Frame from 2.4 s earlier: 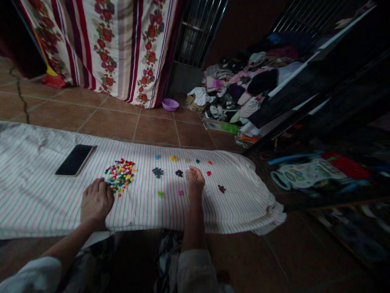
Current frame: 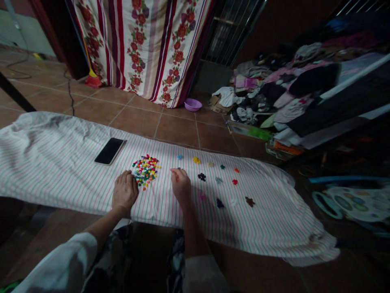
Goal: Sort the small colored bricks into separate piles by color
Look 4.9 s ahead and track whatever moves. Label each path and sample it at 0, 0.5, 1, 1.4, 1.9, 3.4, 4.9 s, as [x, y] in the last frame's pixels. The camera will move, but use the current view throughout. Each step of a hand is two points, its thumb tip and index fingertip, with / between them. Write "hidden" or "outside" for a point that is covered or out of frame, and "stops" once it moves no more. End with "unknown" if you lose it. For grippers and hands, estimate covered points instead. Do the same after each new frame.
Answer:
small white brick: hidden hidden hidden hidden hidden [137, 175] [236, 187]
right hand: [175, 174]/[169, 170] [139, 180]/[138, 178] [139, 180]/[137, 178] [140, 180]/[137, 178] [138, 178]/[137, 179] [139, 178]/[136, 176] [242, 193]/[237, 187]

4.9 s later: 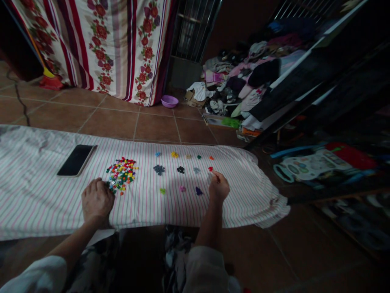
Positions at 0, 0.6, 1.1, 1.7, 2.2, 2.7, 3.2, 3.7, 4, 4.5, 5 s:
small white brick: [210, 173] [211, 185] [210, 184] [210, 185] hidden hidden hidden hidden hidden hidden hidden
small orange brick: hidden hidden hidden hidden hidden hidden hidden hidden hidden [126, 177] [160, 168]
right hand: [215, 177]/[212, 173] [215, 187]/[209, 182] [215, 188]/[210, 181] [213, 189]/[208, 182] [199, 172]/[195, 167] [125, 182]/[120, 182] [117, 185]/[114, 184] [116, 185]/[113, 185] [116, 183]/[114, 184] [128, 181]/[125, 180] [162, 170]/[157, 168]

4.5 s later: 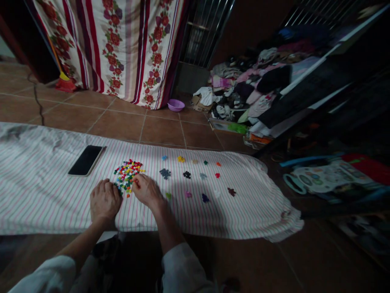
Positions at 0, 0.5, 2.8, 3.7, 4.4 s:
small orange brick: [134, 180] [166, 172] [220, 165] [217, 164] [217, 164]
right hand: [135, 183]/[131, 183] [169, 175]/[163, 172] [224, 164]/[221, 160] [142, 188]/[138, 187] [133, 186]/[130, 181]

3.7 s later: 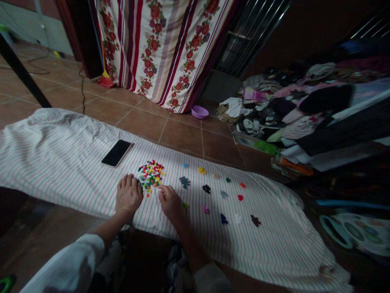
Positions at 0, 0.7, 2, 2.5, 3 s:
small pale brick: hidden hidden hidden [163, 179] [172, 178]
right hand: [161, 192]/[157, 189] [153, 188]/[150, 181] unknown

